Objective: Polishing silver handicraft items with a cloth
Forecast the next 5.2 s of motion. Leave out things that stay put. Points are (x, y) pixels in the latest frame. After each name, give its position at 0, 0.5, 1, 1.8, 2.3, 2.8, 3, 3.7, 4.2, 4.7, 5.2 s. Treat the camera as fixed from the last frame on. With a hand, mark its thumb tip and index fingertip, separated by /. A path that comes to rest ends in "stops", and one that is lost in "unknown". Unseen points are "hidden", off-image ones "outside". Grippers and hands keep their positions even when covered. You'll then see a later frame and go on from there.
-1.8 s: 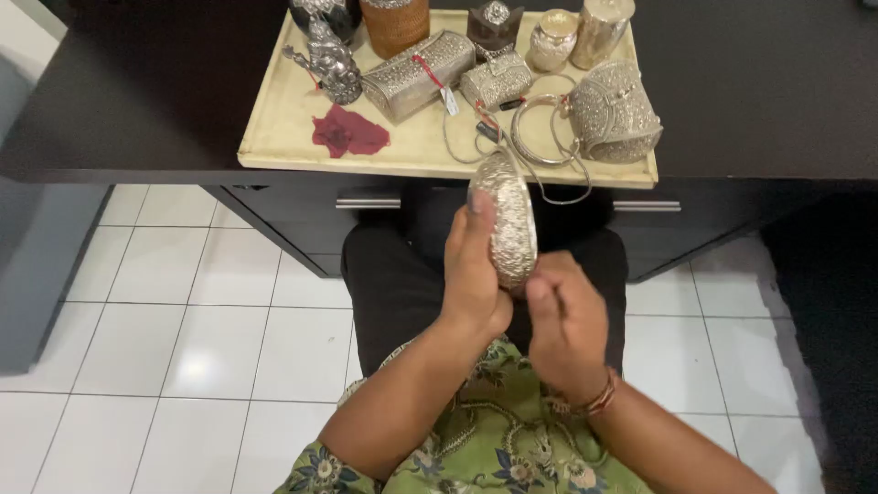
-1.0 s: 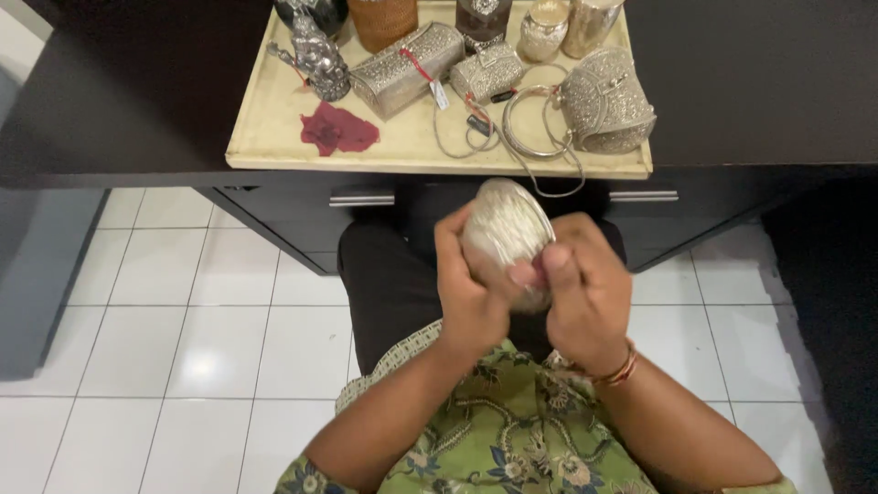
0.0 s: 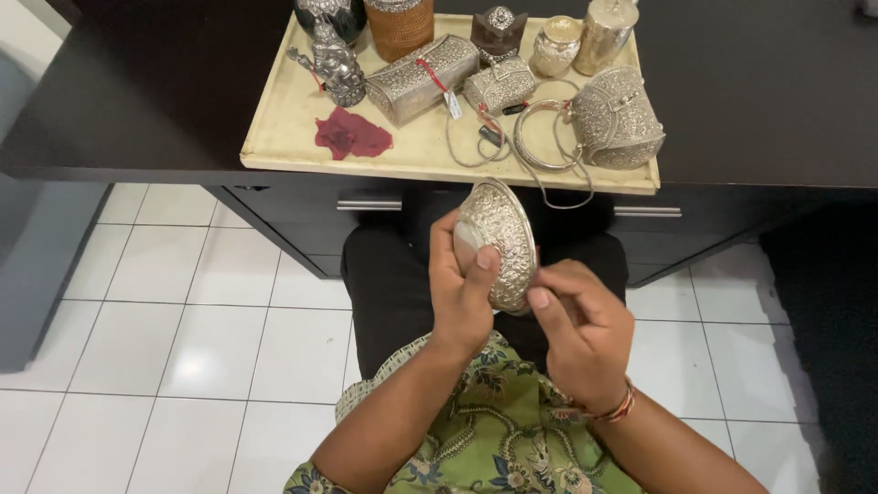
embossed oval silver bowl: (497, 244) (503, 250) (499, 249) (493, 243) (492, 243) (488, 242) (501, 273) (503, 265) (490, 268) (478, 269) (510, 300)
maroon polishing cloth: (535, 263) (531, 278) (536, 275) (518, 297) (515, 307) (522, 292) (536, 257) (538, 246) (534, 269) stops
left hand: (489, 252)/(472, 216) (500, 263)/(480, 226) (515, 272)/(468, 219) (502, 259)/(467, 216) (502, 267)/(460, 216) (513, 281)/(447, 213) (544, 320)/(470, 235) (554, 312)/(480, 226) (531, 319)/(467, 220) (519, 322)/(450, 221) (555, 349)/(505, 250)
right hand: (537, 291)/(534, 279) (552, 278)/(563, 252) (537, 276)/(543, 263) (529, 285)/(515, 278) (529, 287)/(527, 287) (537, 276)/(528, 285) (552, 240)/(544, 260) (559, 247)/(550, 239) (551, 267)/(587, 241) (545, 269)/(546, 256) (536, 259)/(538, 257)

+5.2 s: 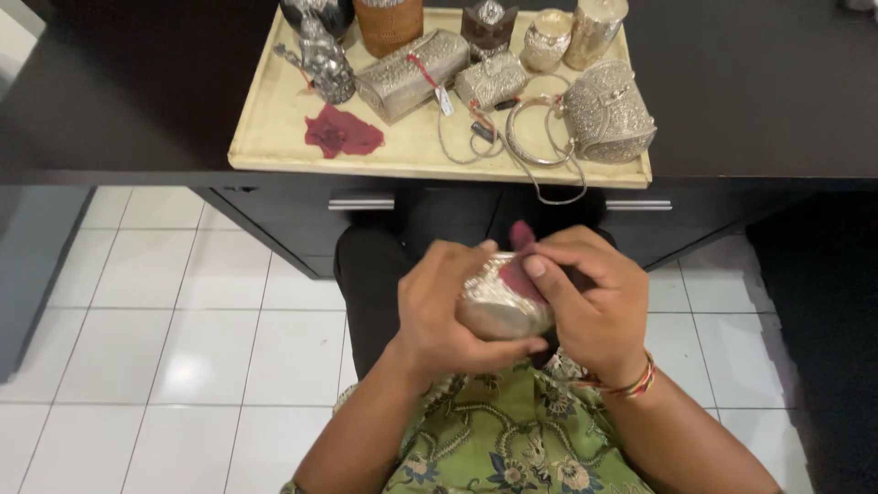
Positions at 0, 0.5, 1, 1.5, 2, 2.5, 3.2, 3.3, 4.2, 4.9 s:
embossed oval silver bowl: (502, 298) (481, 283) (497, 303) (518, 313) (471, 283) (493, 280) (512, 318) (511, 311) (465, 275) (465, 270)
maroon polishing cloth: (521, 266) (534, 293) (520, 284) (532, 286) (509, 300) (517, 278) (513, 279) (530, 264) (462, 322) (457, 310)
left hand: (549, 346)/(497, 248) (523, 334)/(466, 231) (537, 340)/(496, 254) (538, 355)/(520, 272) (432, 241)/(439, 259) (476, 235)/(471, 261) (493, 252)/(499, 286) (498, 256)/(510, 271) (415, 248)/(500, 244) (417, 242)/(481, 211)
right hand: (528, 257)/(530, 255) (558, 288)/(554, 269) (527, 266)/(530, 259) (541, 279)/(536, 277) (522, 295)/(517, 291) (530, 271)/(530, 261) (525, 264)/(524, 260) (551, 248)/(546, 249) (474, 355)/(469, 315) (465, 376)/(464, 296)

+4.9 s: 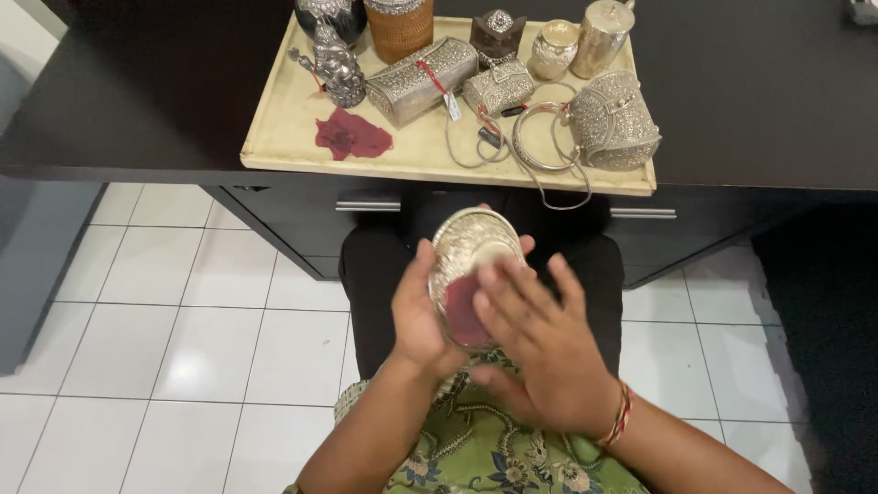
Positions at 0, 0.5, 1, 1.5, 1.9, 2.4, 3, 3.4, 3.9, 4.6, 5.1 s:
embossed oval silver bowl: (475, 272) (472, 273) (477, 281) (479, 288) (480, 288) (497, 291) (497, 278) (497, 290) (497, 306) (491, 293) (495, 295)
maroon polishing cloth: (466, 310) (474, 324) (484, 322) (496, 305) (499, 306) (512, 280) (481, 316) (498, 297) (499, 292) (487, 294) (512, 254)
left hand: (428, 242)/(491, 214) (427, 235)/(505, 234) (429, 243)/(499, 225) (439, 246)/(508, 231) (439, 246)/(510, 232) (467, 252)/(523, 245) (460, 259)/(509, 232) (468, 265)/(513, 236) (469, 270)/(517, 245) (455, 269)/(501, 235) (463, 273)/(509, 234)
right hand: (472, 375)/(474, 296) (488, 383)/(480, 317) (503, 369)/(490, 312) (506, 353)/(503, 291) (510, 350)/(508, 293) (513, 337)/(521, 261) (501, 360)/(484, 308) (505, 351)/(497, 297) (507, 337)/(503, 276) (484, 364)/(482, 300) (508, 312)/(519, 244)

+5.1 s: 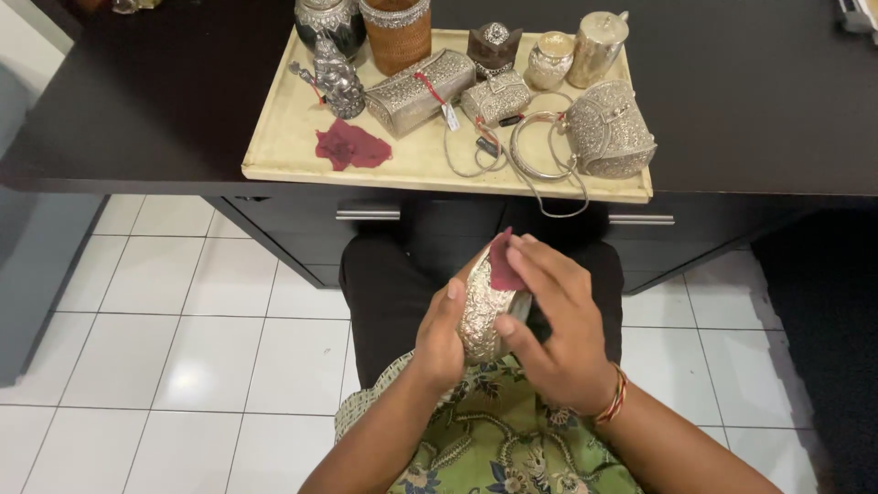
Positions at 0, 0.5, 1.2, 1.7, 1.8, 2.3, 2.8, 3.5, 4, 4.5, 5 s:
embossed oval silver bowl: (490, 302) (492, 308) (490, 283) (501, 276) (494, 241) (493, 246) (499, 265) (453, 240) (447, 233) (480, 236) (493, 189)
maroon polishing cloth: (505, 262) (494, 293) (481, 297) (506, 240) (480, 264) (485, 278) (495, 244) (470, 290) (504, 268) (505, 196) (482, 182)
left hand: (457, 281)/(503, 242) (456, 293)/(504, 250) (456, 273)/(497, 228) (476, 239)/(506, 205) (456, 222)/(490, 194) (454, 229)/(484, 195) (472, 240)/(496, 203) (384, 208)/(428, 180) (376, 202)/(423, 156) (423, 211)/(466, 168) (451, 153)/(496, 124)
right hand: (502, 319)/(513, 252) (491, 342)/(494, 292) (490, 356)/(490, 289) (495, 292)/(498, 227) (483, 323)/(478, 259) (484, 337)/(483, 279) (497, 299)/(502, 232) (467, 363)/(465, 302) (479, 364)/(505, 279) (483, 294)/(510, 188) (480, 242)/(482, 184)

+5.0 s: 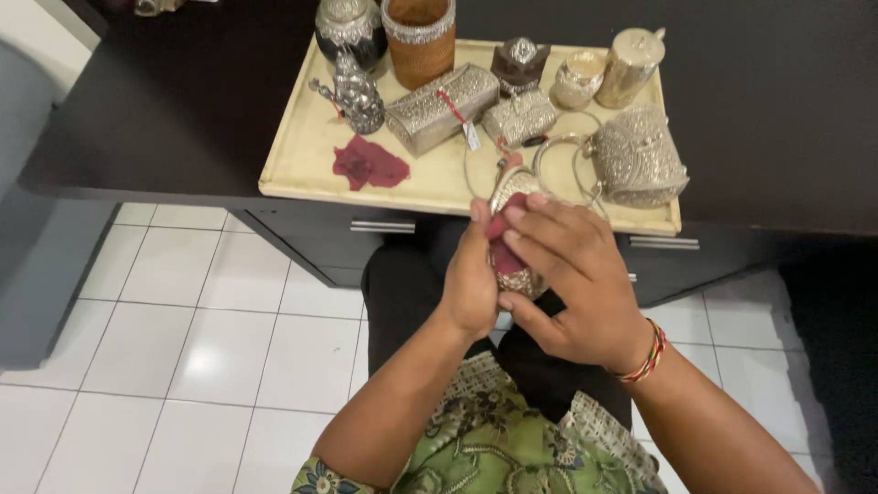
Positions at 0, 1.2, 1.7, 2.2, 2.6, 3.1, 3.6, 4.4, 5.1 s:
embossed oval silver bowl: (516, 236) (522, 79) (521, 51) (524, 70) (518, 78) (523, 81) (510, 72) (499, 68) (497, 76)
maroon polishing cloth: (506, 236) (542, 53) (540, 29) (520, 96) (527, 89) (541, 70) (517, 94) (486, 128) (511, 103)
left hand: (475, 201)/(521, 167) (518, 12)/(535, 5) (521, 2)/outside (515, 52)/(534, 18) (516, 76)/(533, 22) (521, 96)/(532, 30) (503, 53)/(519, 27) (477, 62)/(498, 26) (484, 54)/(503, 25)
right hand: (501, 297)/(506, 240) (511, 129)/(540, 46) (506, 112)/(534, 25) (502, 154)/(509, 97) (492, 159)/(519, 91) (499, 154)/(542, 62) (492, 157)/(494, 106) (475, 191)/(477, 137) (514, 129)/(515, 80)

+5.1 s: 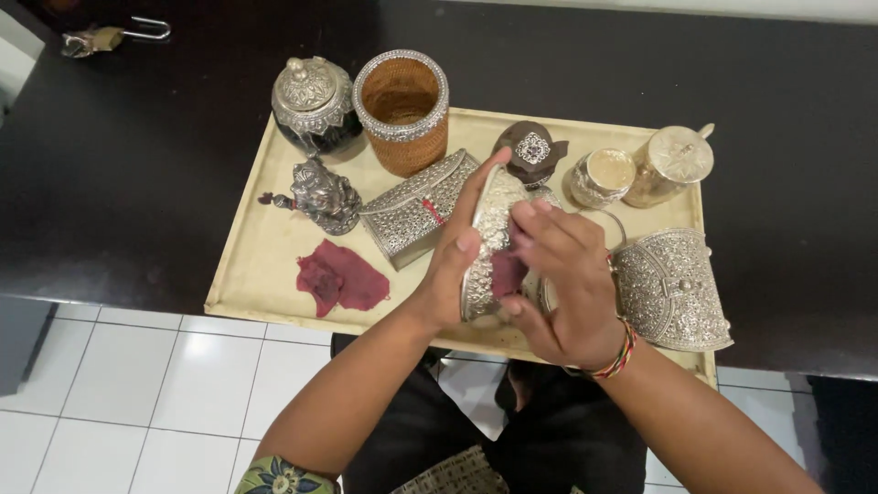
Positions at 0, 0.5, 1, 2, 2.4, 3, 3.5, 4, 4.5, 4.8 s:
embossed oval silver bowl: (491, 242) (503, 243) (514, 247) (488, 236) (485, 264) (483, 280) (555, 263) (540, 278) (529, 273) (517, 249)
maroon polishing cloth: (508, 268) (500, 261) (534, 229) (473, 276) (496, 269) (501, 247) (573, 224) (553, 230) (554, 251) (541, 214)
left hand: (472, 237)/(504, 156) (495, 242)/(520, 159) (500, 278)/(525, 158) (452, 215)/(511, 247) (479, 231)/(521, 197) (477, 230)/(529, 199) (520, 359)/(541, 187) (552, 344)/(546, 191) (543, 349)/(555, 202) (517, 317)/(552, 189)
right hand: (510, 301)/(514, 237) (501, 332)/(496, 255) (518, 313)/(537, 231) (463, 335)/(453, 308) (469, 338)/(464, 293) (456, 355)/(495, 232) (539, 346)/(575, 225) (557, 337)/(555, 233) (540, 340)/(555, 269) (521, 311)/(543, 217)

